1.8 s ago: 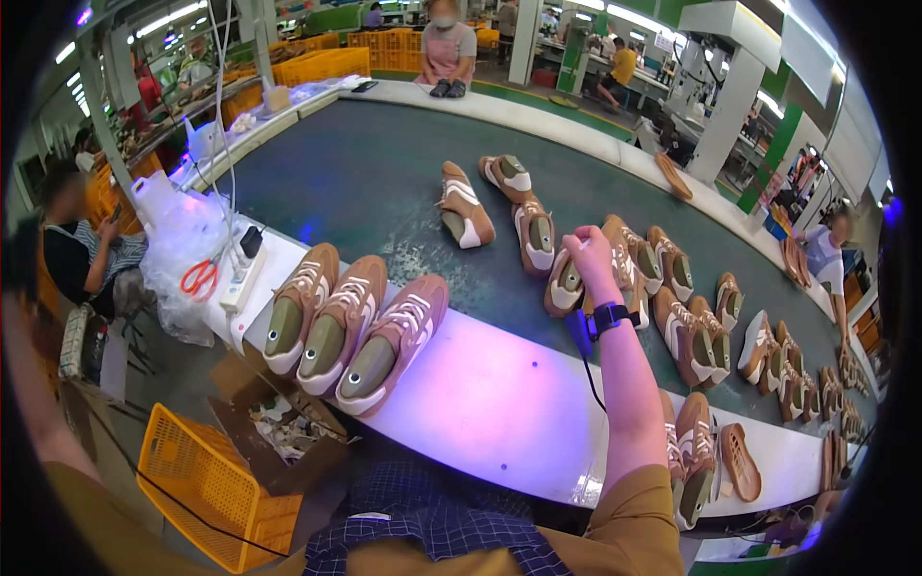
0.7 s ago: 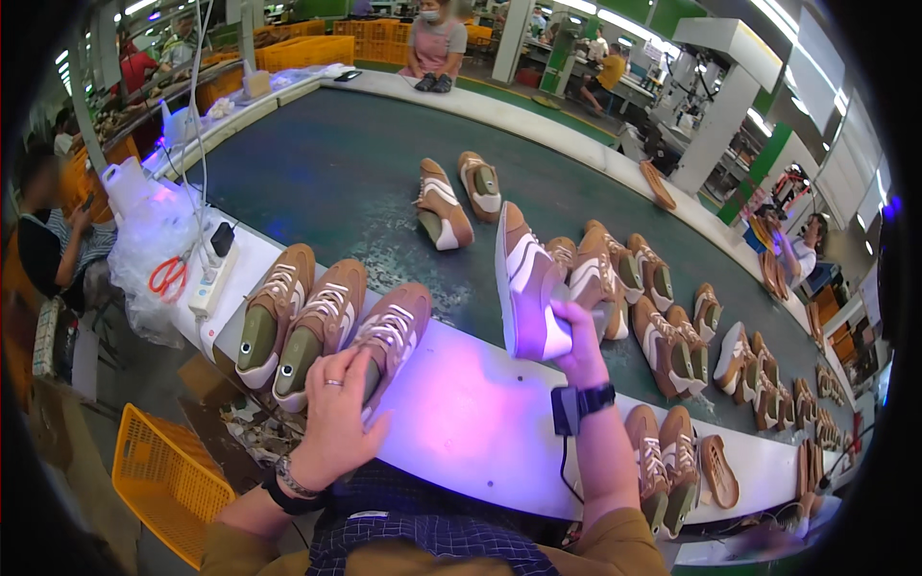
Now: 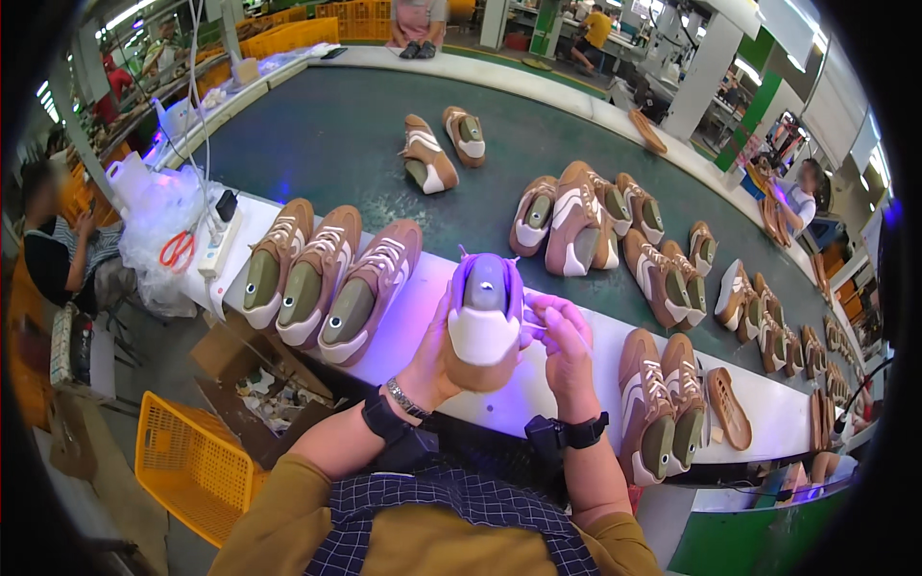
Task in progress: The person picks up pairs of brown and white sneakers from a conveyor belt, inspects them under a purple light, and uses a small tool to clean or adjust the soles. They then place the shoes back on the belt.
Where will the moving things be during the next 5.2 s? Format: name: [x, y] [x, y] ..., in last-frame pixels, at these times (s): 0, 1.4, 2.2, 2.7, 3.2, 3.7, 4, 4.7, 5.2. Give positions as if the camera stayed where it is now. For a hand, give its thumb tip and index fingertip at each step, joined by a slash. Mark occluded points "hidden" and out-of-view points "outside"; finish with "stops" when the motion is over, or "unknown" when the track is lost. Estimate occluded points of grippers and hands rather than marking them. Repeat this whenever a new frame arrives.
brown and white sneaker: [484, 320] [555, 338] [542, 353] [533, 375] [523, 372] [586, 334] [594, 323] [607, 325] [607, 328]
brown and white sneaker: [370, 289] [410, 302] [438, 345] [423, 358] [416, 354] [414, 316] [429, 297] [449, 294] [456, 296]
left hand: [450, 285]/[512, 296] [420, 325]/[389, 279] [394, 354]/[433, 339] [380, 370]/[439, 368] [375, 359]/[441, 368] [374, 308]/[412, 281] [395, 299]/[406, 272] [431, 292]/[442, 273] [439, 294]/[450, 278]
right hand: [552, 316]/[536, 305] [609, 341]/[543, 323] [597, 359]/[514, 347] [538, 371]/[484, 376] [541, 365]/[473, 384] [615, 351]/[595, 311] [629, 340]/[610, 317] [636, 342]/[620, 321] [637, 345]/[618, 324]

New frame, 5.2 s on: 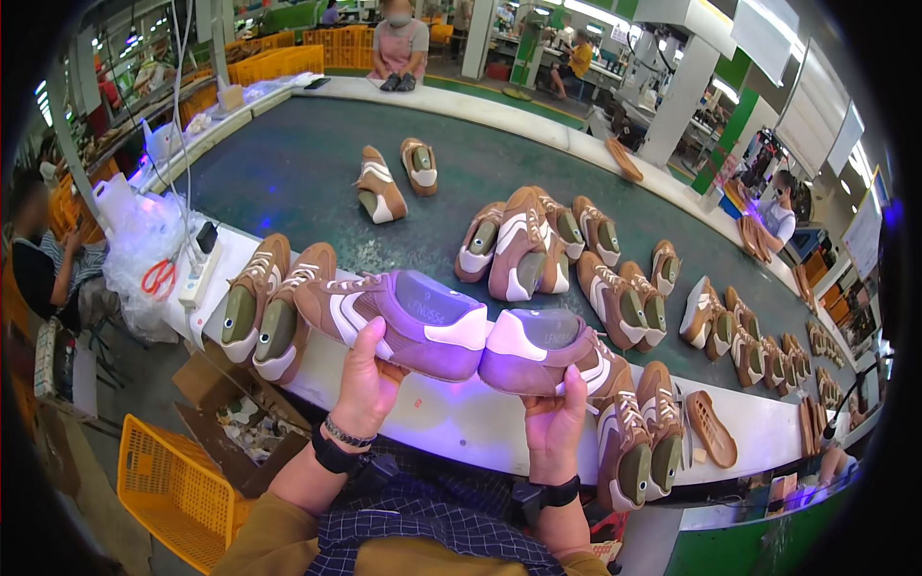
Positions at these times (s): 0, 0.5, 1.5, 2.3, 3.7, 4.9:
brown and white sneaker: [550, 354] [569, 363] [533, 376] [546, 422] stops
brown and white sneaker: [395, 323] [386, 330] [428, 372] [478, 377] [432, 384] [417, 324]
brown and white sneaker: [622, 441] [622, 441] [622, 441] [579, 434] [536, 393] hidden
left hand: [378, 320]/[392, 306] [381, 336]/[387, 314] [404, 363]/[431, 347] [462, 362]/[484, 352] [365, 364]/[468, 393] [396, 325]/[415, 308]
right hand: [577, 370]/[560, 350] [573, 378]/[574, 356] [554, 372]/[532, 369] [624, 454]/[651, 435] [603, 404]/[505, 395] unknown

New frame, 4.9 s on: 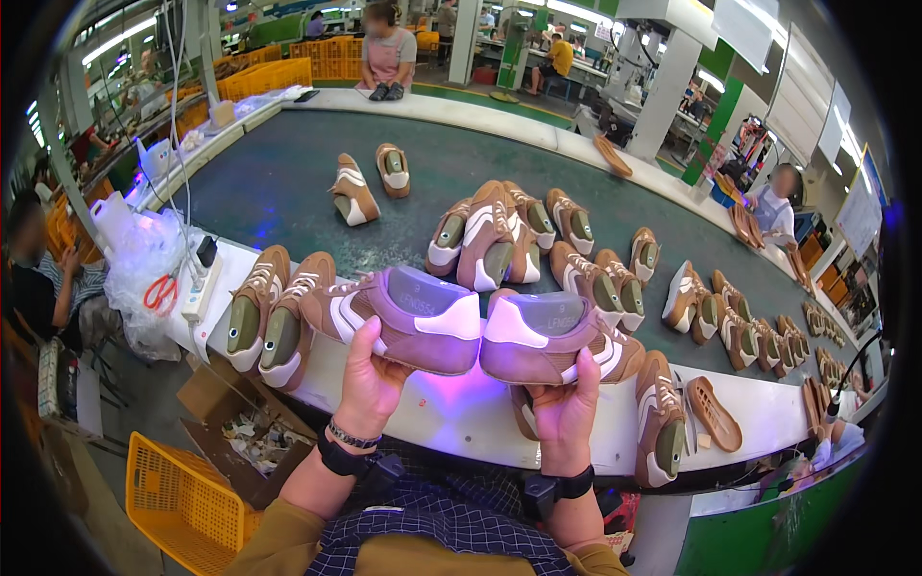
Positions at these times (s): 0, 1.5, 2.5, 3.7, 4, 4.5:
brown and white sneaker: [524, 410] [524, 410] [524, 410] [524, 410] [540, 364] [580, 379]
brown and white sneaker: [395, 318] [396, 318] [382, 327] [348, 348] [346, 350] [355, 353]
brown and white sneaker: hidden [567, 340] [577, 343] [630, 392] [642, 388] [642, 388]
thin white stick tool: hidden hidden hidden hidden [578, 386] [615, 403]
left hand: [374, 319]/[392, 304] [380, 320]/[399, 306] [376, 336]/[376, 307] [317, 342]/[366, 347] [318, 349]/[361, 349] [331, 353]/[364, 350]

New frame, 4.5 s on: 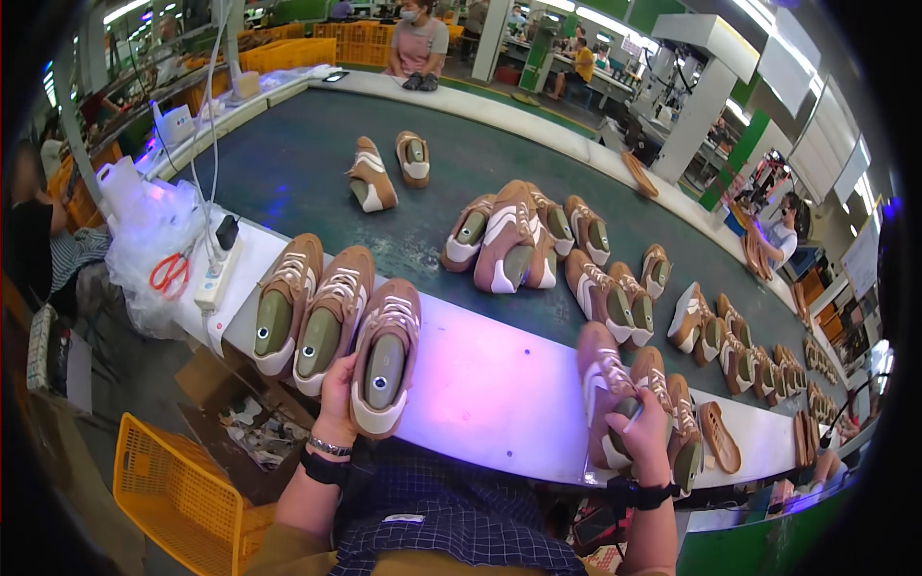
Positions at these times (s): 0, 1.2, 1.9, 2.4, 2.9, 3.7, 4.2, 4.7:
brown and white sneaker: [605, 395] [624, 396] [624, 396] [624, 396] [624, 396] [576, 393] [572, 399] [561, 425]
brown and white sneaker: [385, 356] [383, 356] [368, 378] stops
brown and white sneaker: [333, 318] [333, 318] [340, 317] [405, 305] [496, 423] [405, 370] [465, 404] [490, 416]
thin white stick tool: [632, 419] hidden [512, 313] [464, 379] [544, 414] hidden hidden hidden
left hand: [359, 353]/[394, 352] [360, 383]/[358, 360] [338, 344]/[312, 316] [386, 428]/[342, 330] [457, 418]/[489, 410] [376, 369]/[408, 359] [425, 401]/[466, 396] [445, 405]/[487, 398]
right hand: [613, 415]/[633, 392] [507, 255]/[507, 256] [485, 305]/[486, 294] [442, 364]/[427, 306] [537, 386]/[553, 354] [585, 398]/[594, 384] [608, 418]/[566, 407] [607, 428]/[553, 405]

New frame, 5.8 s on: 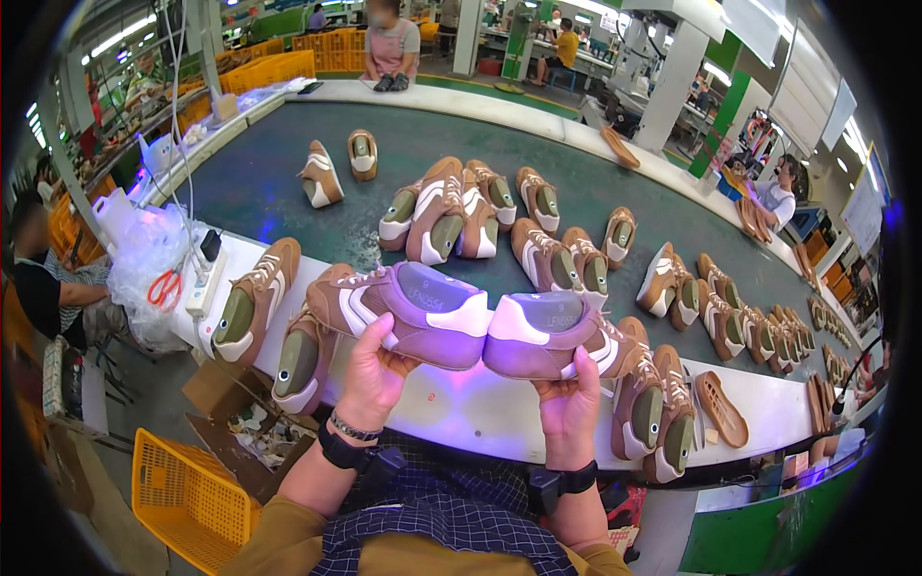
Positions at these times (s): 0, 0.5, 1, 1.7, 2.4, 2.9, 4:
brown and white sneaker: [559, 337] [561, 339] [575, 351] [595, 381] [598, 323] [652, 309] [600, 240]
brown and white sneaker: [399, 315] [405, 314] [399, 329] [394, 357] [406, 299] [409, 272] [346, 219]
right hand: [586, 350]/[570, 334] [586, 352]/[570, 335] [593, 367]/[579, 346] [615, 390]/[594, 368] [608, 343]/[595, 328] [655, 330]/[645, 312] [628, 270]/[601, 245]

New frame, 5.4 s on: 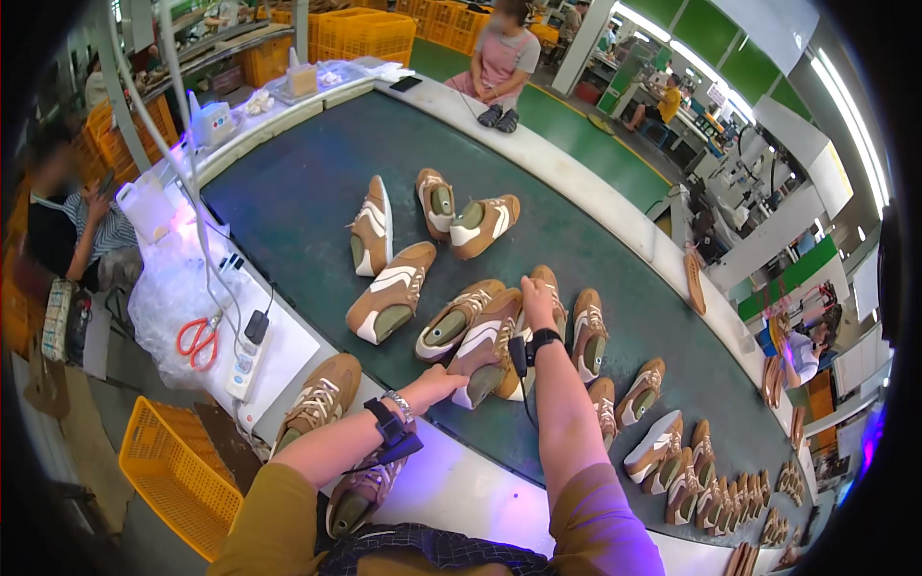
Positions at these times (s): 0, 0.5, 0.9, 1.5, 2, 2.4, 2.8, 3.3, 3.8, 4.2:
brown and white sneaker: [486, 346] [489, 358] [434, 371] [341, 446] stops
brown and white sneaker: [457, 320] [457, 320] [457, 320] [471, 342] [457, 471] stops
brown and white sneaker: [514, 367] [514, 367] [514, 367] [514, 367] [514, 367] [513, 342] [526, 475] [498, 487] stops
brown and white sneaker: [547, 295] [547, 295] [547, 295] [547, 295] [547, 295] [547, 295] [547, 295] [539, 307] [559, 351] [608, 493]
thin white stick tool: hidden [533, 343] hidden hidden hidden hidden [546, 516] hidden hidden hidden
left hand: [465, 380]/[454, 384] [482, 399]/[485, 378] [414, 394]/[440, 390] [319, 459]/[344, 453] [320, 439]/[336, 447] [317, 467]/[308, 450] [408, 490]/[409, 471] [439, 514]/[433, 484] [449, 518]/[446, 492] [502, 512]/[496, 479]
right hand: [522, 276]/[525, 282] [515, 309]/[515, 305] [482, 316]/[485, 322] [483, 358]/[479, 350] [512, 406]/[533, 403] [511, 358]/[523, 361] [521, 508]/[560, 488] [546, 318]/[564, 318] [584, 379]/[575, 369] [642, 541]/[610, 486]

